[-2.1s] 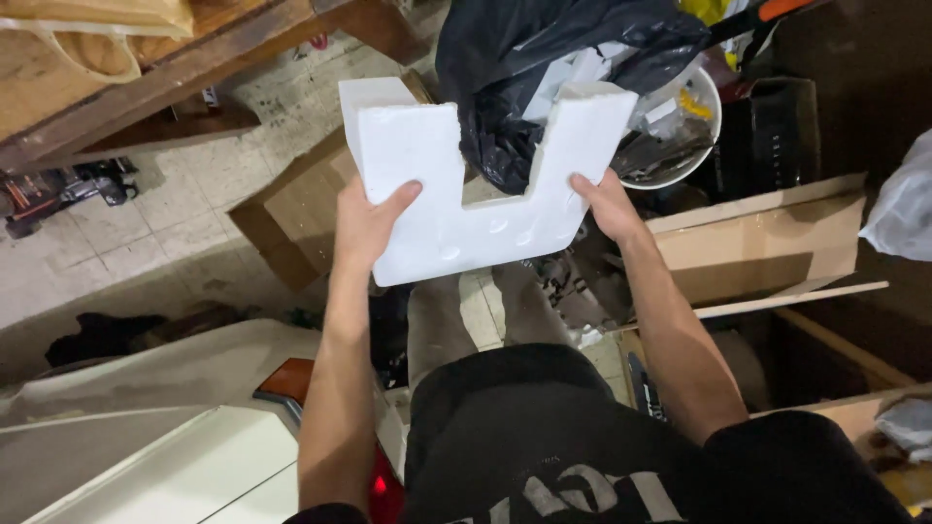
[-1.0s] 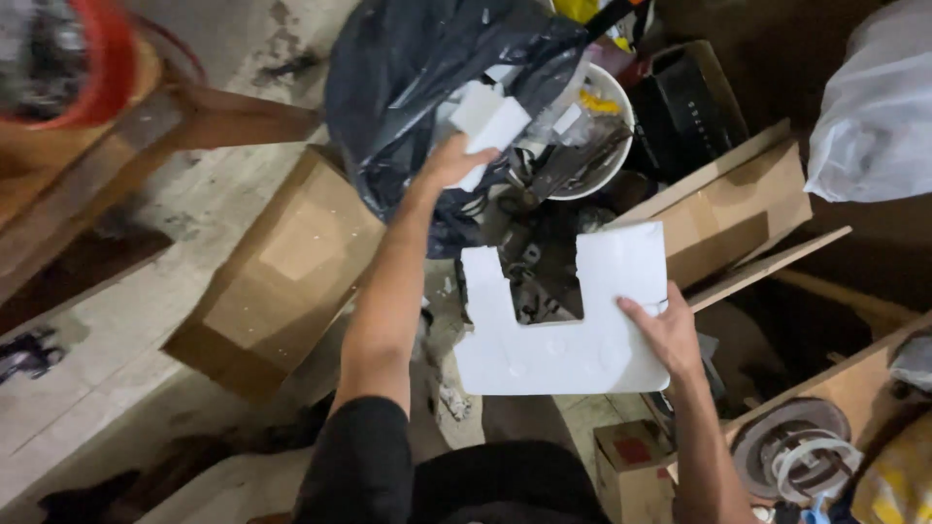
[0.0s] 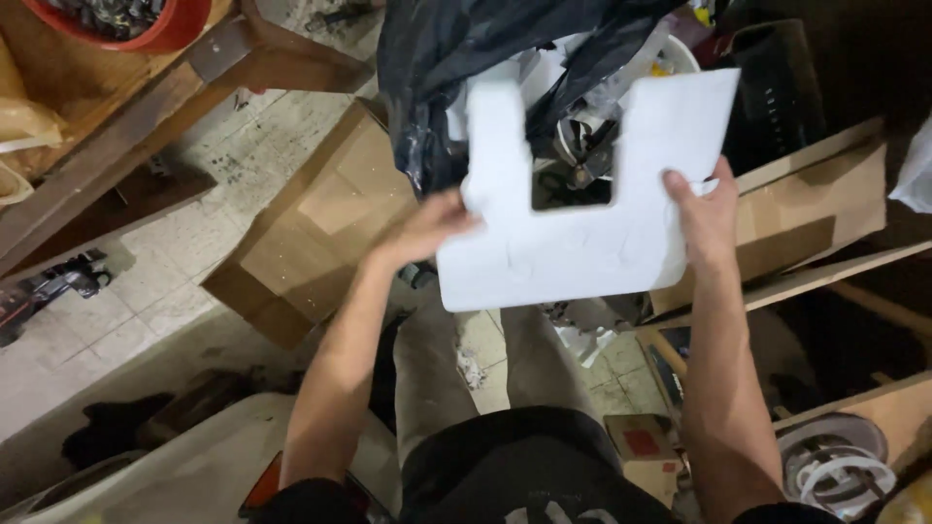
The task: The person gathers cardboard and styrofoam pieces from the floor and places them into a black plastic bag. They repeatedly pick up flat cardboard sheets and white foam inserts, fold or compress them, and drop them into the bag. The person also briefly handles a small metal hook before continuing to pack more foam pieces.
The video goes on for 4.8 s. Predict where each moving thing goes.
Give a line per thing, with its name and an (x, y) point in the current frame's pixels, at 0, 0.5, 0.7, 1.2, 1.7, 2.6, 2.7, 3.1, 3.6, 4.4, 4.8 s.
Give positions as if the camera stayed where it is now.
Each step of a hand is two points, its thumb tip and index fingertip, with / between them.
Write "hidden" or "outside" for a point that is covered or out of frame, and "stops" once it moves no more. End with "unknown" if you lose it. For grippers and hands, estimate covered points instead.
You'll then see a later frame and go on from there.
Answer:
large white styrofoam insert: (590, 240) (614, 216) (617, 230) (697, 239) (697, 281) (611, 262) (611, 256) (712, 266) (688, 282) (599, 199) (564, 187)
rounded styrofoam block: hidden hidden hidden hidden hidden hidden hidden (545, 162) (472, 99) (428, 109) (428, 109)
left hand: (478, 204)/(474, 182) (515, 225)/(495, 178) (531, 224)/(503, 216) (591, 173)/(556, 177) (529, 146)/(527, 126) (543, 190)/(541, 134) (546, 193)/(541, 128) (564, 200)/(532, 119) (449, 86)/(441, 117) (552, 224)/(525, 145) (511, 223)/(511, 169)
right hand: (661, 169)/(687, 153) (522, 250)/(535, 190) (525, 248)/(549, 211) (572, 182)/(612, 177) (622, 214)/(653, 204) (601, 201)/(602, 197) (601, 198)/(605, 195) (628, 202)/(666, 186) (650, 199)/(675, 196) (692, 106)/(664, 104) (616, 139)/(637, 73)

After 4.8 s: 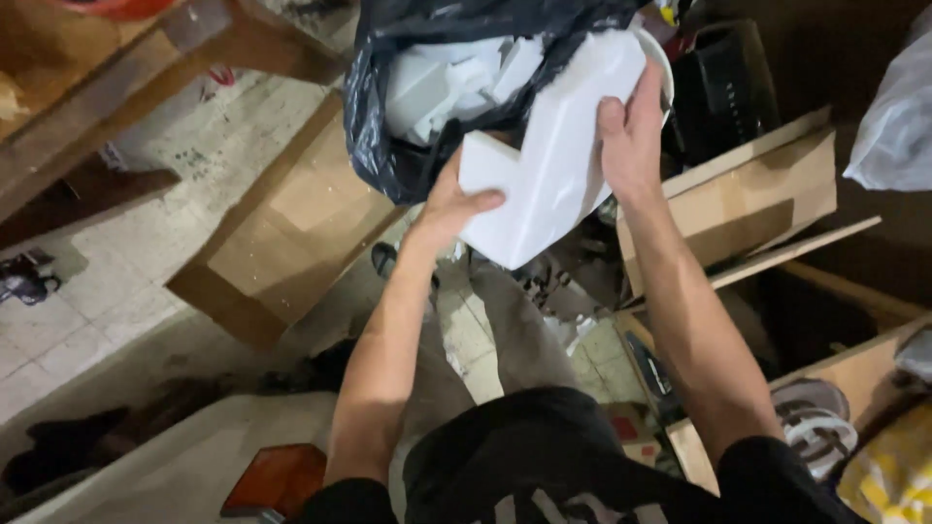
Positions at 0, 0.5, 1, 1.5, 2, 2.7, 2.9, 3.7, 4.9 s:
large white styrofoam insert: (553, 160) (556, 138) (601, 92) (625, 203) (578, 179) (471, 149) (471, 129) (515, 179) hidden
black plastic bag: (459, 65) (459, 65) (459, 65) (459, 65) (463, 57) (465, 62) (513, 89) stops
square styrofoam block: hidden hidden (473, 153) (489, 95) (427, 65) hidden hidden hidden hidden
left hand: (502, 198)/(499, 147) (526, 162)/(482, 134) (478, 132)/(429, 135) (470, 58)/(436, 55) (355, 13)/(360, 54) (389, 97)/(398, 104) (427, 98)/(393, 109) (437, 108)/(413, 104) (484, 175)/(486, 173)
right hand: (606, 106)/(621, 47) (592, 82)/(594, 86) (600, 76)/(650, 77) (643, 165)/(664, 161) (595, 156)/(629, 138) (452, 66)/(458, 47) (433, 63)/(452, 27) (490, 144)/(511, 152) (528, 178)/(517, 147)

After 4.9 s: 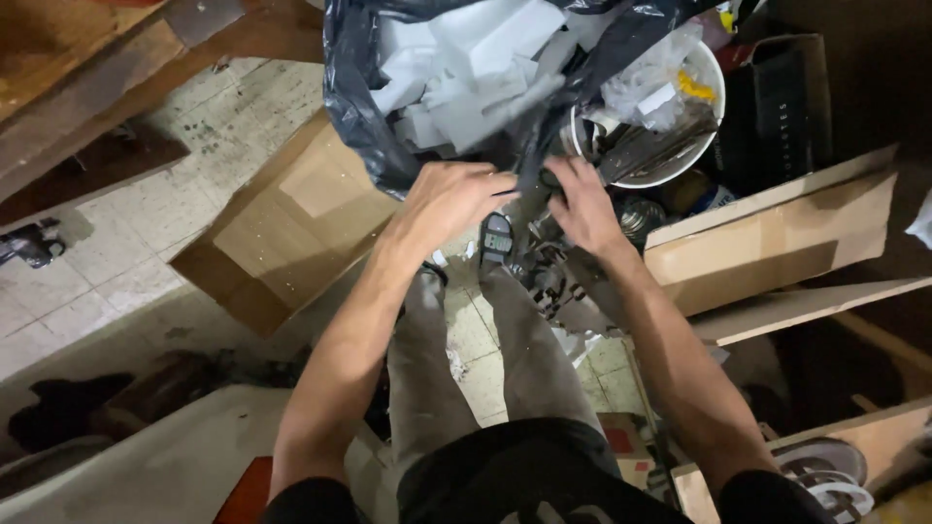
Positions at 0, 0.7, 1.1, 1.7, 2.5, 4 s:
small styrofoam scraps: hidden (394, 257) (394, 257) (394, 257) (431, 261) hidden
small styrofoam bit: (509, 178) (509, 178) (509, 178) (517, 176) (474, 257) hidden
left hand: (510, 198)/(513, 194) (375, 289)/(366, 285) (432, 298)/(408, 286) (458, 263)/(432, 244) (460, 269)/(428, 249) (488, 260)/(477, 230)
right hand: (556, 194)/(548, 158) (543, 289)/(538, 279) (523, 217)/(528, 209) (513, 186)/(520, 161) (471, 257)/(471, 242) (556, 226)/(555, 225)

